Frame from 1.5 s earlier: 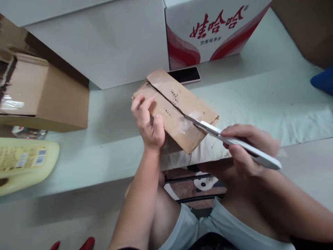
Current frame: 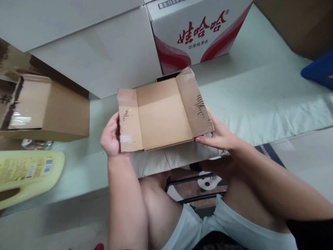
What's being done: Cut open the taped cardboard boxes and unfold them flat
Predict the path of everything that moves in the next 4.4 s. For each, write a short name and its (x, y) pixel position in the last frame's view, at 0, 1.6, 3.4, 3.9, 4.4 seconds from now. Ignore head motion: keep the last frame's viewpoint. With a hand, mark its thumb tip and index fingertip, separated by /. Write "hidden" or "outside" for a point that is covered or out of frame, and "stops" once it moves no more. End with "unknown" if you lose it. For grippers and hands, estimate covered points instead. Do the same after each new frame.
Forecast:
small brown cardboard box: (49, 108) (49, 108) outside (87, 177) (137, 144)
left hand: (113, 122)/(121, 111) (114, 113)/(124, 116) (21, 197)/(33, 195) (67, 141)/(95, 132) unknown
right hand: (194, 140)/(192, 102) (201, 123)/(202, 127) (49, 158)/(46, 162) (180, 177)/(165, 190) (203, 153)/(189, 160)

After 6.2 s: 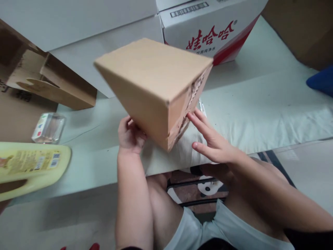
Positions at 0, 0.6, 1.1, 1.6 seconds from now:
white utility knife: (202, 109) (202, 109) (202, 109) (206, 115)
small brown cardboard box: (156, 90) (180, 105) (173, 127) (174, 127)
left hand: (130, 113)/(142, 115) (171, 126)/(169, 135) (147, 117)/(144, 108) (146, 119)/(144, 107)
right hand: (191, 146)/(186, 114) (203, 127)/(197, 109) (206, 114)/(190, 114) (207, 121)/(201, 113)

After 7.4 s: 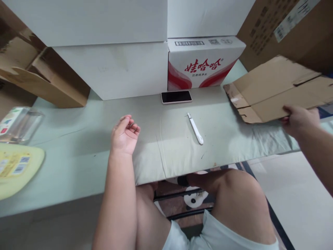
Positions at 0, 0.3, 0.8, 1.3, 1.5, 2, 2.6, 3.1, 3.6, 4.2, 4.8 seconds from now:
small brown cardboard box: (278, 90) (279, 72) (238, 69) stops
small brown cardboard box: (47, 80) (47, 80) (47, 80) (47, 80) outside outside (128, 128) (166, 112) hidden (196, 135) (191, 133)
left hand: (129, 116)/(126, 118) (127, 119)/(123, 122) (112, 115)/(114, 121) (68, 137)/(61, 138) (42, 146)/(45, 140) (44, 159)/(38, 160) (123, 123)/(123, 117) (134, 121)/(131, 116) (135, 118)/(142, 113) (148, 121)/(156, 128) (144, 120)/(149, 117)
right hand: (277, 106)/(296, 109) (267, 95)/(277, 93) (222, 93)/(225, 90) (105, 125)/(96, 120) (18, 146)/outside (34, 125)/(39, 127) (171, 139)/(172, 133) (178, 142)/(175, 142) (222, 173)/(214, 181) (218, 138)/(214, 132) (221, 134)/(212, 124)

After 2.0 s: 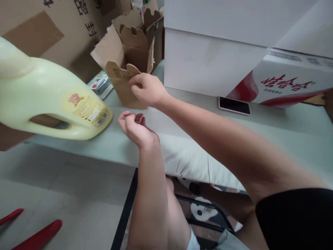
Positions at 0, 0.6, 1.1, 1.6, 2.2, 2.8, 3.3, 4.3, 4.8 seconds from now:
white utility knife: (253, 143) (253, 143) (253, 143) hidden hidden hidden hidden (255, 144) (288, 157)
small brown cardboard box: (127, 69) (237, 118) (301, 116) hidden outside outside outside (309, 149) (291, 145)
left hand: (131, 117)/(125, 116) (195, 110)/(193, 105) (205, 112)/(198, 106) (223, 111)/(218, 108) (246, 118)/(234, 127) (224, 115)/(229, 114) (228, 115)/(222, 130) (215, 117)/(219, 112) (210, 114)/(213, 109)
right hand: (135, 86)/(132, 89) (237, 143)/(240, 137) (241, 149)/(236, 148) outside (320, 164)/(311, 156) (312, 161)/(296, 145) (281, 164)/(293, 138) (253, 153)/(250, 142) unknown

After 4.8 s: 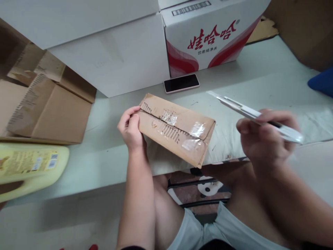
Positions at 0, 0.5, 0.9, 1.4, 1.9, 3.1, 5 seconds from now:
white utility knife: (218, 128) (260, 159) (253, 165) (249, 160) (246, 116) (224, 116) (224, 116)
small brown cardboard box: (176, 130) (177, 127) (177, 128) (176, 128) (176, 129) (184, 124) (176, 120)
left hand: (137, 117)/(139, 110) (143, 117)/(141, 107) (143, 119)/(141, 108) (143, 119)/(141, 109) (141, 114)/(142, 109) (126, 109)/(140, 112) (128, 116)/(146, 115)

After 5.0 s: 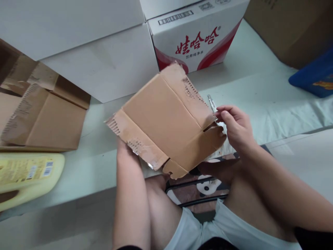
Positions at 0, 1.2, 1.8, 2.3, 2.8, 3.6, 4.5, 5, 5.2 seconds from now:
small brown cardboard box: (166, 122) hidden (252, 1) hidden hidden hidden hidden hidden hidden
small brown cardboard box: (42, 119) (42, 119) (42, 119) (42, 119) (40, 123) (184, 131) (157, 111) (176, 95) (175, 108)
left hand: (120, 120)/(139, 118) (114, 116)/(124, 114) (110, 117)/(120, 118) (74, 142)/(84, 142) unknown

